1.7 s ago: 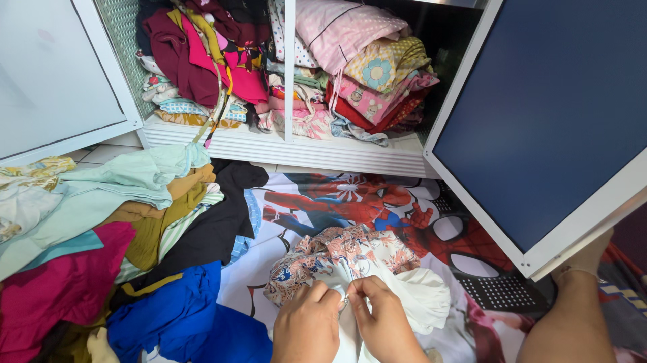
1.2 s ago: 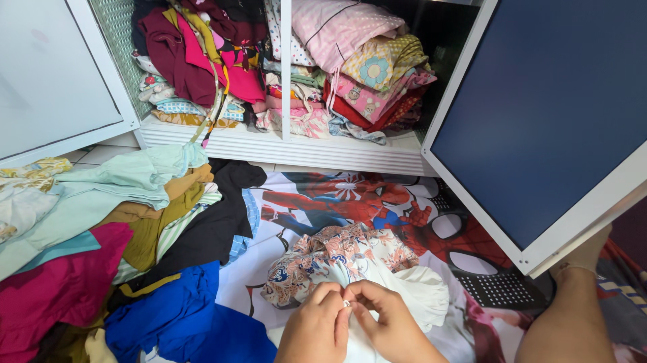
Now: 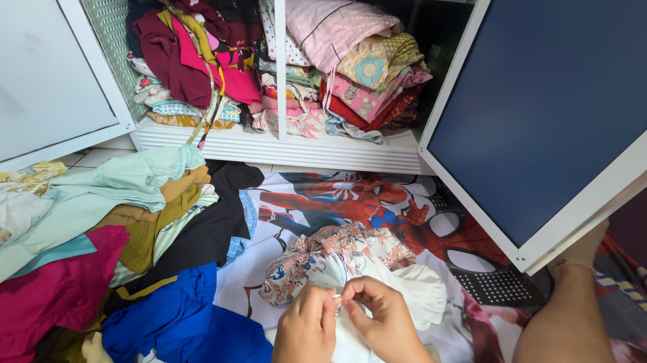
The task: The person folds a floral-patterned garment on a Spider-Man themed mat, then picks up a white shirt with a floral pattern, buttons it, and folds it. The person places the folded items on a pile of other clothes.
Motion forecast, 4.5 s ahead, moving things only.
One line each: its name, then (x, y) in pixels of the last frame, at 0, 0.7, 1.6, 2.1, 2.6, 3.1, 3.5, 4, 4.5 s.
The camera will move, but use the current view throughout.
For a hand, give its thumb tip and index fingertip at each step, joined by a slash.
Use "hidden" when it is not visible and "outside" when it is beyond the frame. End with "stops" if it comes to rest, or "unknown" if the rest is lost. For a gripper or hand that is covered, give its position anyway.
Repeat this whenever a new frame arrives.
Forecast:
white floral shirt: (352, 282) (352, 283) (355, 287) (339, 285) (339, 269) (328, 288) (333, 290) (336, 291) (314, 266)
left hand: (332, 298)/(325, 302) (304, 276)/(293, 277) (326, 284)/(331, 284) (307, 298)/(313, 290) (195, 260)/(207, 246) (223, 264)/(204, 235) (204, 261)/(215, 245) (228, 262)/(221, 258) (228, 240)/(236, 215)
right hand: (345, 305)/(343, 299) (346, 318)/(349, 304) (376, 291)/(355, 279) (358, 321)/(375, 257) (483, 234)/(462, 221) (542, 227)/(509, 220) (596, 208)/(576, 199) (592, 212)/(572, 206) (562, 208)/(543, 201)

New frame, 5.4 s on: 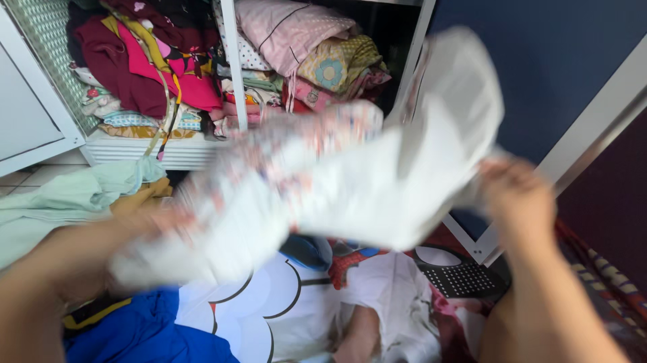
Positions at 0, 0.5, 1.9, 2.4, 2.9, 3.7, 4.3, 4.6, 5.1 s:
white floral shirt: (318, 182) (318, 274) (321, 270) (314, 279) (320, 279) (327, 290) (314, 290) (312, 279) (342, 243)
left hand: (152, 229)/(165, 233) (227, 320)/(211, 305) (207, 281)/(208, 276) (276, 246)/(256, 237) (243, 295)/(236, 297) (234, 308)/(232, 319) (212, 257)/(218, 254) (195, 267)/(197, 267) (177, 170)/(170, 159)
right hand: (491, 176)/(489, 174) (534, 202)/(517, 193) (352, 291)/(362, 263) (367, 254)/(359, 242) (384, 303)/(384, 297) (392, 260)/(407, 247) (397, 279)/(397, 282) (430, 229)/(425, 232) (461, 189)/(456, 184)

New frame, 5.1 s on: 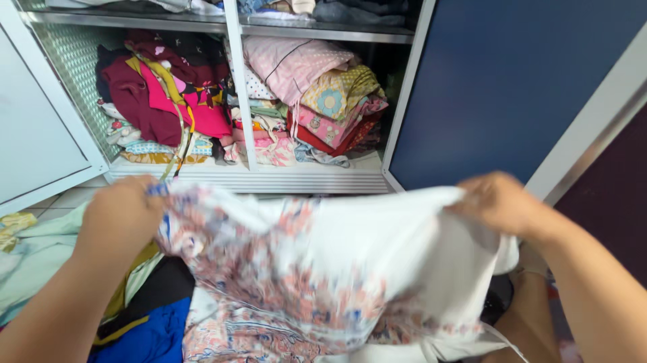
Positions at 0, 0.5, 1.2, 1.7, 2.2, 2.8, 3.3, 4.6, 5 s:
white floral shirt: (329, 267) (301, 197) (315, 248) (248, 106) (302, 272) (313, 277) (320, 281) (306, 280) (316, 280)
left hand: (159, 197)/(153, 185) (144, 99)/(150, 94) (166, 171)/(179, 180) (96, 63)/(121, 57) (190, 329)/(199, 326) (184, 310)/(186, 308) (192, 318)/(184, 318) (217, 355)/(189, 330) (217, 353)/(198, 338)
right hand: (448, 208)/(444, 202) (533, 95)/(529, 91) (464, 182)/(464, 161) (532, 141)/(518, 131) (443, 249)/(430, 238) (435, 280)/(436, 266) (365, 314)/(376, 281) (301, 226)/(303, 221) (402, 246)/(422, 244)

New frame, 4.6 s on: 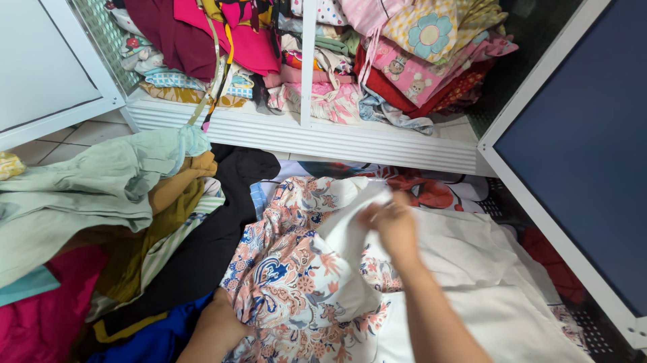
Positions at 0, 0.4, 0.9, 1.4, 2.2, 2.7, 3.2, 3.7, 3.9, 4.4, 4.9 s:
white floral shirt: (369, 277) (378, 276) (380, 276) (378, 276) (387, 280) (388, 279) (387, 279) (390, 280) (383, 276) (390, 284) (387, 287)
left hand: (255, 336)/(227, 301) (255, 333)/(235, 311) (245, 332)/(233, 315) (241, 319)/(235, 314) (236, 316)/(238, 305) (247, 338)/(251, 310) (240, 313)/(240, 294) (241, 295)/(226, 288) (241, 293)/(235, 282) (300, 325)/(319, 293) (287, 337)/(301, 311)
right hand: (374, 211)/(376, 204) (499, 257)/(524, 258) (441, 287)/(426, 247) (504, 284)/(506, 262) (504, 327)/(522, 328) (500, 332)/(526, 317) (407, 279)/(406, 262) (388, 317)/(403, 287) (393, 316)/(406, 279) (433, 324)/(450, 295) (435, 333)/(450, 305)

